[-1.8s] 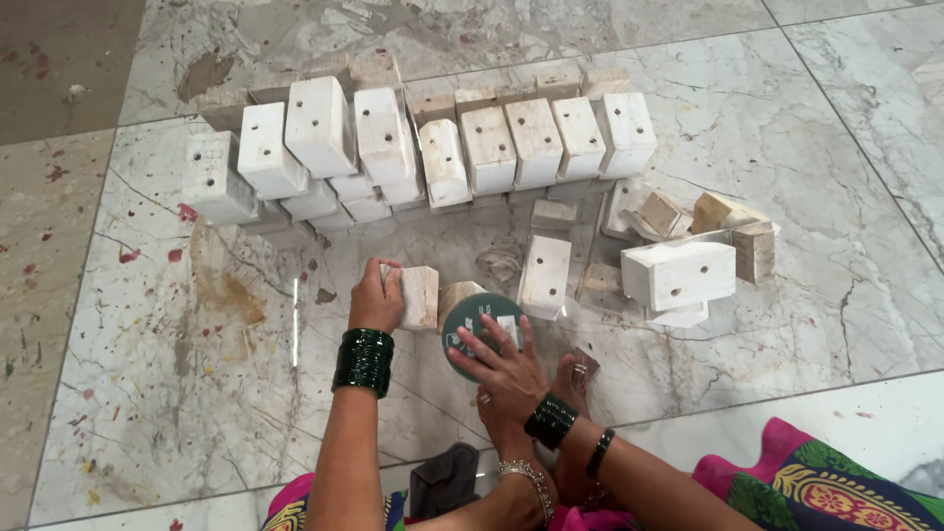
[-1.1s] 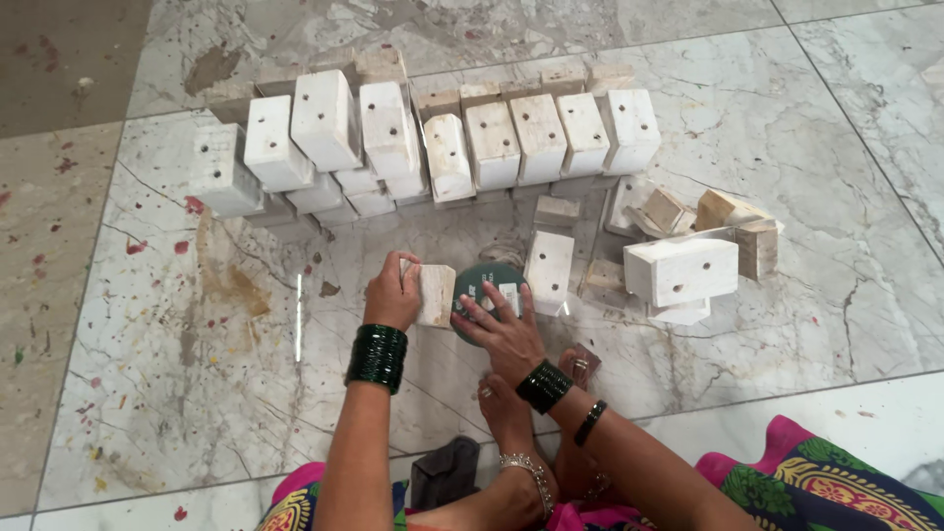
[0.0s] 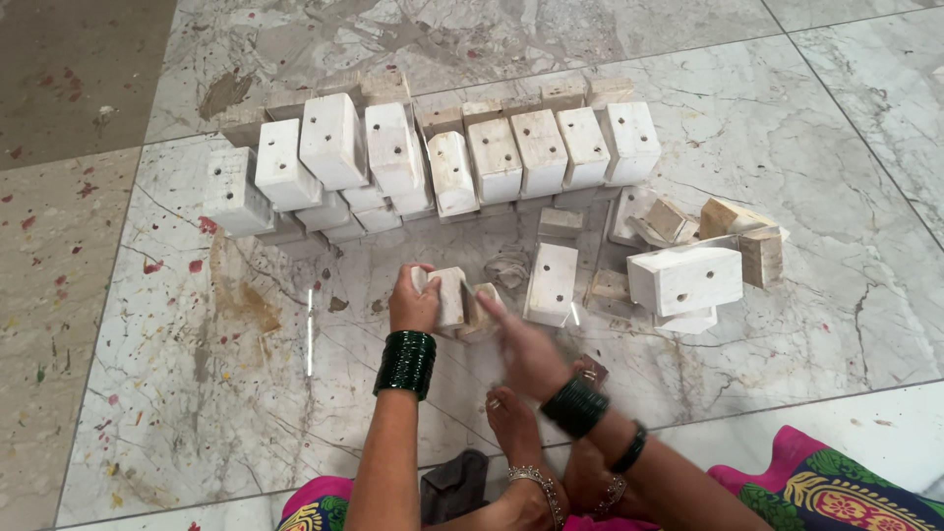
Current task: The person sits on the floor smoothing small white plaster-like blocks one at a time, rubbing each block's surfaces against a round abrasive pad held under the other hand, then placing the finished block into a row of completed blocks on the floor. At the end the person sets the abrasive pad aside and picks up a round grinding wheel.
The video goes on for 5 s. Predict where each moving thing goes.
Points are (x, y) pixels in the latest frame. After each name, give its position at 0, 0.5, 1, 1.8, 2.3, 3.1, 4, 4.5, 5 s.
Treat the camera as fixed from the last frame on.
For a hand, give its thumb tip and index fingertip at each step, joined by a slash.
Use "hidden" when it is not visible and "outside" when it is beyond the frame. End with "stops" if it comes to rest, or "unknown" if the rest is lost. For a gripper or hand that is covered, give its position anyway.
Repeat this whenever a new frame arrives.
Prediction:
white wooden bracket with two blocks: (453, 301) (447, 299) (440, 305) (439, 309) (444, 308) (439, 305) (476, 297) (479, 295) (482, 291)
round green-backed sanding disc: (494, 327) (481, 326) (480, 322) (486, 309) (476, 334) (476, 335) (461, 348) (473, 355) (469, 360)
left hand: (436, 278)/(428, 268) (432, 280)/(424, 270) (430, 285)/(425, 274) (431, 289)/(427, 275) (434, 286)/(432, 272) (430, 286)/(426, 269) (425, 331)/(415, 313) (437, 331)/(423, 315) (417, 330)/(421, 311)
right hand: (501, 330)/(482, 290) (495, 321)/(490, 304) (501, 316)/(490, 303) (507, 310)/(495, 296) (502, 317)/(490, 308) (499, 322)/(487, 316) (487, 371)/(462, 342) (494, 384)/(459, 357) (477, 388)/(440, 376)

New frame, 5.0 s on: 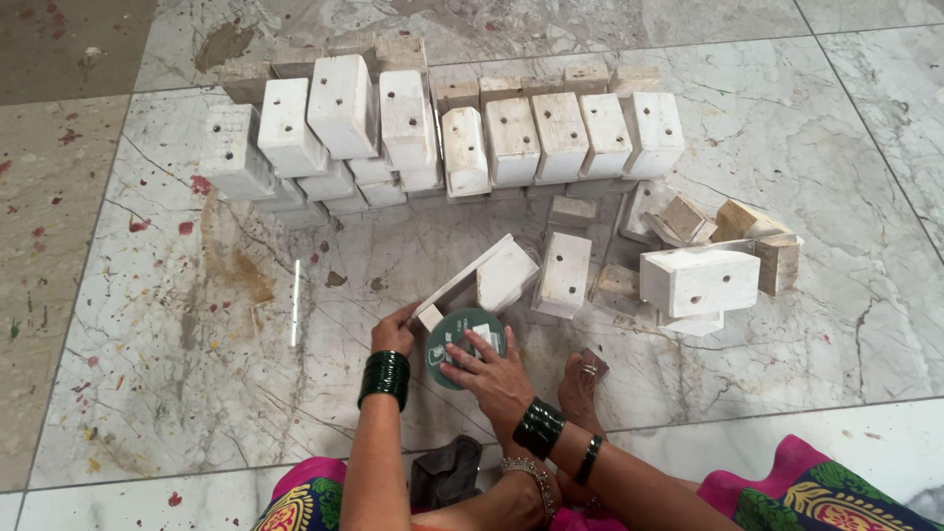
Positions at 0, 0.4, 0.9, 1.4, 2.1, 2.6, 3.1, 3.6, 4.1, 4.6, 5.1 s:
round green-backed sanding disc: (466, 347) (468, 351) (454, 339) (449, 340) (450, 331) (459, 347) (460, 343) (451, 331) (457, 346) (459, 356) (453, 339)
right hand: (472, 376)/(436, 361) (474, 374)/(434, 358) (474, 372)/(430, 360) (462, 368)/(424, 355) (466, 363)/(427, 349) (468, 366)/(428, 351) (469, 364)/(428, 350) (469, 367)/(424, 344) (471, 370)/(422, 343) (469, 377)/(420, 352) (479, 378)/(429, 348)

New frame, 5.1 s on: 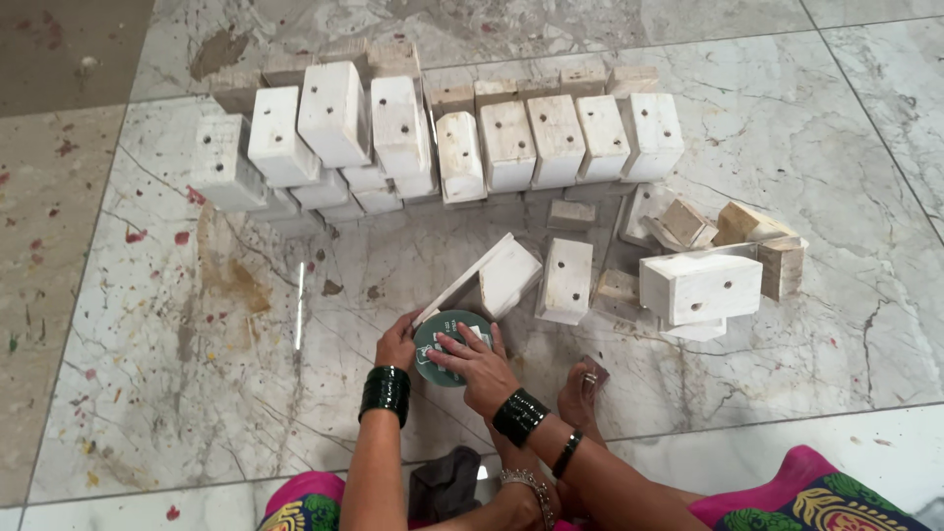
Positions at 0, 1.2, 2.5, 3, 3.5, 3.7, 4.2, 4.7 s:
white wooden bracket with two blocks: (488, 274) (486, 280) (487, 280) (464, 279) (375, 327) (372, 327) (410, 358) (420, 357)
round green-backed sanding disc: (453, 347) (471, 352) (465, 342) (450, 337) (445, 330) (467, 325) (492, 306) (508, 302)
left hand: (412, 323)/(424, 302) (432, 315)/(424, 303) (451, 332)/(425, 308) (447, 338)/(414, 333) (423, 360)/(392, 343) (419, 363)/(386, 321) (483, 365)/(461, 342) (487, 363)/(474, 346)
right hand: (480, 385)/(428, 356) (473, 364)/(462, 319) (472, 358)/(467, 322) (458, 362)/(445, 321) (464, 348)/(445, 319) (474, 339)/(467, 316) (492, 321)/(503, 284) (510, 322)/(536, 266)

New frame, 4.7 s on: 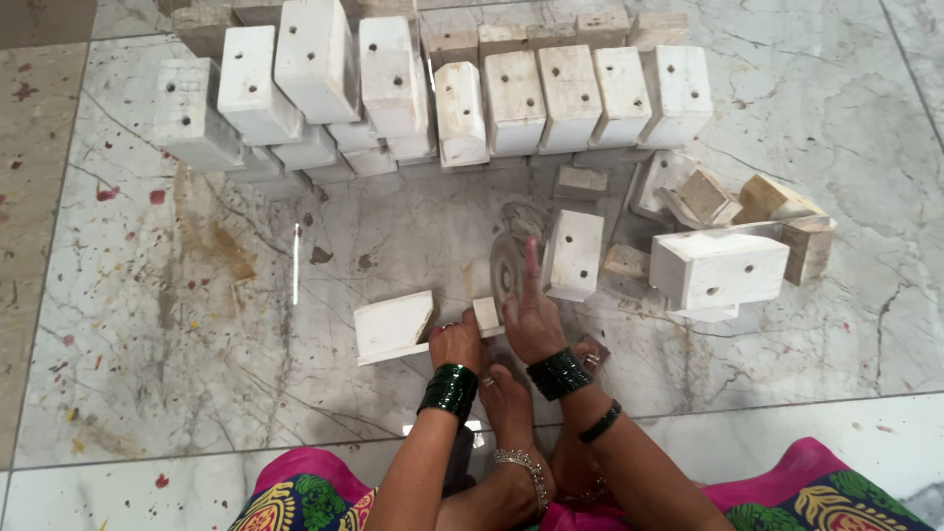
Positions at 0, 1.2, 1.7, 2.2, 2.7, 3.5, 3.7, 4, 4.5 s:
white wooden bracket with two blocks: (416, 327) (420, 318) (422, 314) (435, 312) (454, 303) (459, 301) (458, 301) (479, 298) (472, 301)
round green-backed sanding disc: (509, 276) (495, 277) (493, 286) (518, 252) (479, 268) (480, 268) (483, 267) (581, 199) (685, 184)
left hand: (484, 336)/(471, 317) (476, 316)/(466, 282) (479, 324)/(473, 294) (437, 345)/(395, 275) (484, 329)/(422, 289) (476, 341)/(443, 268) (479, 340)/(445, 267) (472, 342)/(441, 269) (467, 342)/(431, 268)
right hand: (509, 297)/(540, 239) (494, 306)/(497, 259) (504, 298)/(497, 272) (531, 270)/(533, 254) (481, 278)/(499, 213) (469, 265)/(488, 221) (476, 271)/(491, 226) (602, 210)/(648, 174) (698, 222)/(730, 198)

